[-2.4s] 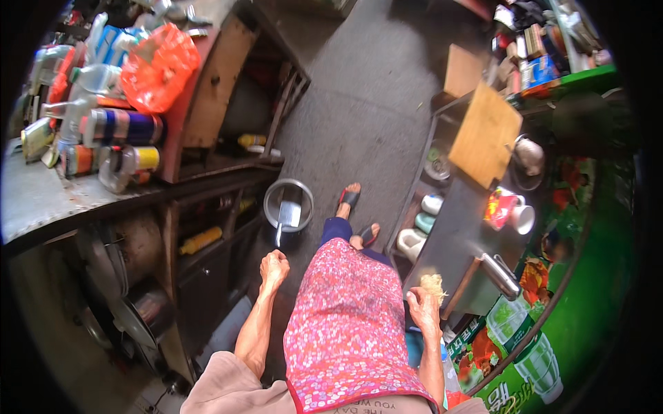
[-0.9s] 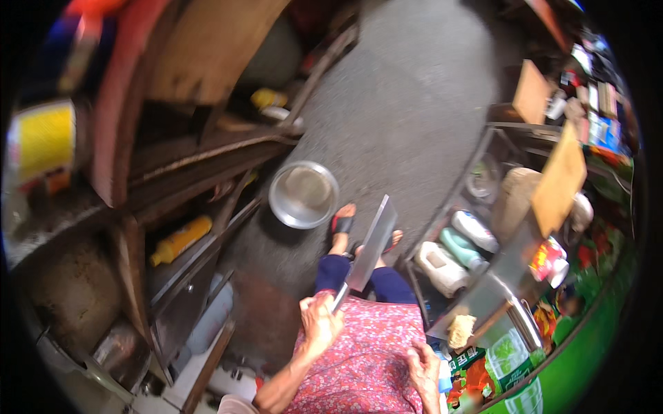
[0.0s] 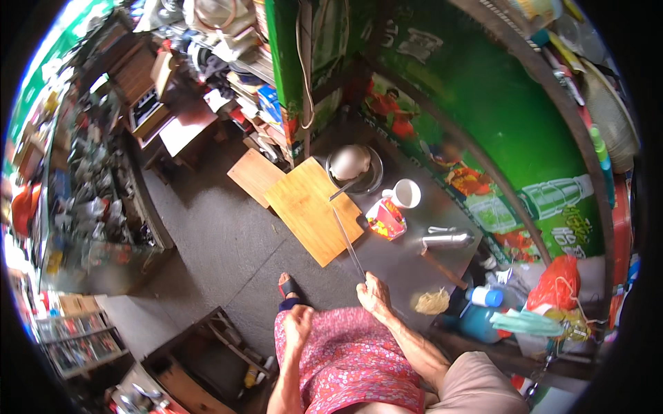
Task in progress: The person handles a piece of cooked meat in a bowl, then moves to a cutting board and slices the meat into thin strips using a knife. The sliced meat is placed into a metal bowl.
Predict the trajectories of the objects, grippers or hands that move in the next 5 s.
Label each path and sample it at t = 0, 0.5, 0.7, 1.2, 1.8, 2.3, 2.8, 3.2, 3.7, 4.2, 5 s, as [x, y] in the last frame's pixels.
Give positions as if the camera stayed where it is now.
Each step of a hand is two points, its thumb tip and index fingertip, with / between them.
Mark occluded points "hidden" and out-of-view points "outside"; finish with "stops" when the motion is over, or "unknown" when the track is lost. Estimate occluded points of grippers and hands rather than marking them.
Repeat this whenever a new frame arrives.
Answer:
steel cleaver: [347, 242] [327, 236] [331, 237] [333, 236] [329, 239] [339, 247] [345, 214] [350, 192] [350, 186] [326, 212] [315, 208]
pale cooked meat: [349, 161] [349, 161] [349, 161] [349, 161] [361, 154] [331, 161] [294, 184] [306, 189] [322, 199] [318, 198] [319, 207]
left hand: [312, 310]/[309, 310] [300, 265]/[299, 263] [303, 267]/[300, 261] [318, 189]/[313, 181] [357, 161]/[357, 151] [317, 177]/[328, 161] [288, 201]/[297, 184] [299, 208]/[310, 191] [318, 220]/[320, 197] [315, 213]/[300, 192] [312, 225]/[306, 209]
right hand: [362, 284]/[365, 282] [342, 274]/[347, 258] [347, 272]/[352, 256] [349, 268]/[353, 252] [340, 271]/[345, 256] [352, 279]/[353, 268] [352, 246]/[356, 251] [361, 229]/[366, 233] [367, 217]/[368, 211] [338, 237]/[340, 231] [330, 234]/[334, 238]

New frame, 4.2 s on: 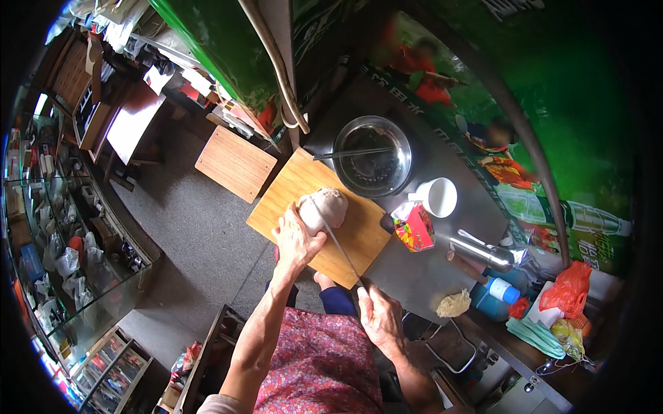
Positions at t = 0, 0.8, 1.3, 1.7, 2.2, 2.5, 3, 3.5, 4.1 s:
steel cleaver: [340, 248] [320, 230] [325, 235] [319, 228] [325, 229] [329, 235] [325, 222] [352, 262] [357, 260]
pale cooked meat: [322, 210] [325, 216] [327, 220] [326, 219] [331, 218] [330, 217] [321, 225] [292, 223] [315, 238]
left hand: [321, 233]/[295, 203] [318, 242]/[307, 221] [315, 240]/[304, 219] [318, 244]/[307, 223] [318, 238]/[308, 221] [320, 243]/[308, 217] [319, 241]/[311, 222] [311, 223]/[290, 219] [328, 249]/[299, 229]
right hand: [363, 293]/[363, 280] [348, 273]/[353, 275] [352, 276]/[355, 277] [345, 269]/[348, 270] [349, 266]/[353, 270] [352, 266]/[354, 270] [347, 258]/[352, 262] [376, 296]/[378, 294] [379, 297]/[379, 297]

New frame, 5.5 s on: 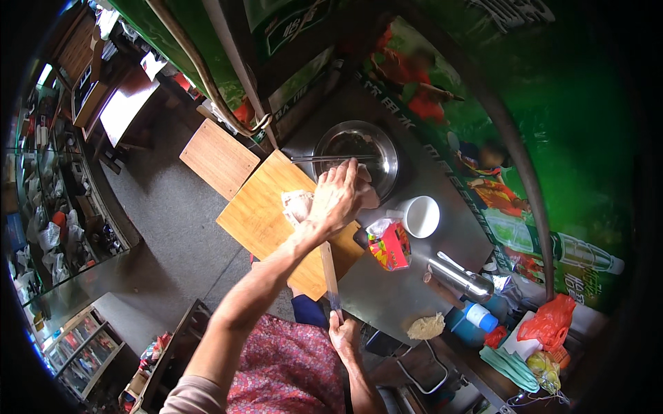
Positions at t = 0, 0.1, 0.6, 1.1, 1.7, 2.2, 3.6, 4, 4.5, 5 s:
steel cleaver: [329, 273] [331, 274] [336, 277] [316, 264] [283, 229] [280, 207] [303, 262] [325, 276] [330, 285] [337, 281]
pale cooked meat: [296, 206] [296, 206] [310, 224] [301, 228] [284, 218] [288, 216] [317, 213] stops
wrinkled brownish piece of meat: hidden hidden hidden hidden hidden hidden [259, 220] [263, 216] [337, 143] [340, 141]
left hand: [353, 203]/[352, 165] [331, 216]/[347, 189] [311, 224]/[317, 216] [290, 232]/[290, 224] [283, 228]/[272, 211] [282, 235]/[275, 209] [257, 217]/[253, 210] [264, 214]/[260, 201] [351, 137]/[343, 134] [314, 181]/[307, 168]
right hand: [332, 313]/[336, 320] [332, 313]/[335, 319] [334, 312]/[335, 319] [321, 304]/[322, 299] [300, 280]/[304, 280] [289, 262]/[294, 265] [310, 294]/[315, 302] [335, 318]/[338, 321] [332, 323]/[335, 330] [336, 319]/[335, 327]

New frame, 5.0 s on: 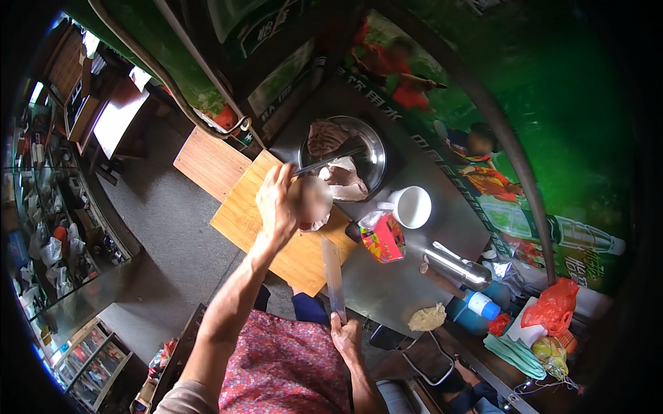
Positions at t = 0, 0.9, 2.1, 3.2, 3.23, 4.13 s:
steel cleaver: [334, 276] [292, 235] [291, 234] [305, 244] [305, 244] [327, 247]
pale cooked meat: [312, 205] [290, 224] [272, 224] [267, 218] [266, 218] [262, 231]
pair of dark chopsticks: [327, 161] [310, 164] stops
left hand: [301, 178]/[294, 166] [279, 227]/[277, 210] [268, 219]/[266, 209] [271, 235]/[273, 219] [269, 236]/[272, 219] [265, 222]/[259, 218]
right hand: [334, 314]/[334, 322] [302, 282]/[308, 294] [299, 277]/[306, 286] [316, 286]/[317, 290] [316, 287]/[318, 291] [323, 291]/[326, 296]

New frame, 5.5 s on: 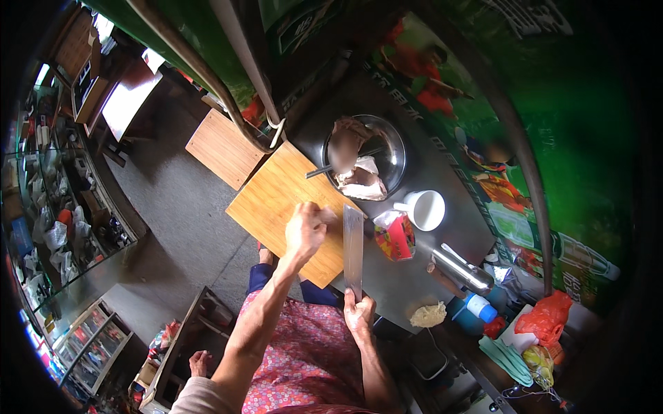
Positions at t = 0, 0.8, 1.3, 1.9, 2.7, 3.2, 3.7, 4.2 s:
steel cleaver: [353, 249] [333, 233] [331, 245] [310, 230] [314, 243] [312, 233] [318, 234] [314, 241]
pale cooked meat: [323, 217] [296, 215] [293, 217] [298, 209] [291, 211] [292, 207] [299, 208] [291, 212]
left hand: [321, 224]/[316, 211] [288, 213]/[274, 202] [285, 227]/[275, 227] [295, 215]/[291, 207] [297, 225]/[297, 207] stops
right hand: [349, 289]/[348, 294] [345, 276]/[346, 279] [339, 285]/[339, 288] [328, 272]/[329, 271] [333, 282]/[334, 278] [324, 276]/[328, 277] [331, 274]/[336, 287] [334, 281]/[338, 282]

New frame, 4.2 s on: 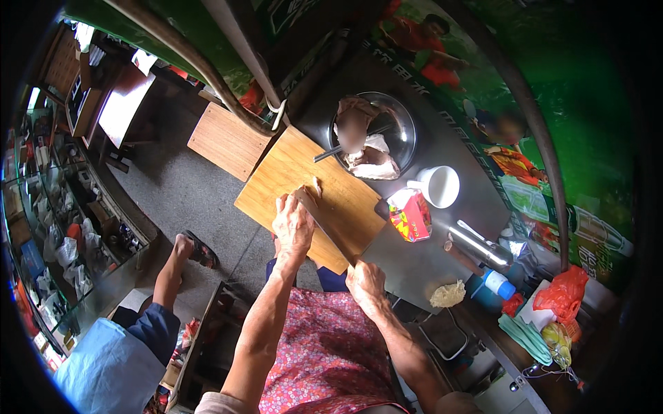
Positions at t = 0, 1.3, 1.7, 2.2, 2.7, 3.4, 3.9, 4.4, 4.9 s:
steel cleaver: [326, 227] [328, 224] [309, 206] [329, 226] [303, 203] [336, 220] [328, 246] [322, 230] [329, 239]
pale cooked meat: [299, 199] [299, 197] [296, 201] [298, 201] [298, 204] [297, 204] [302, 212] stops
left hand: [308, 210]/[306, 193] [310, 213]/[307, 197] [309, 212]/[308, 199] [309, 213]/[308, 200] [312, 216]/[312, 198] [310, 231]/[316, 216] stops
right hand: [350, 266]/[354, 267] [356, 263]/[360, 265] [341, 249]/[345, 253] [355, 261]/[362, 263] [340, 244]/[347, 248] [356, 264]/[362, 273] [345, 291]/[346, 291] [337, 269]/[342, 277] [350, 276]/[350, 278]

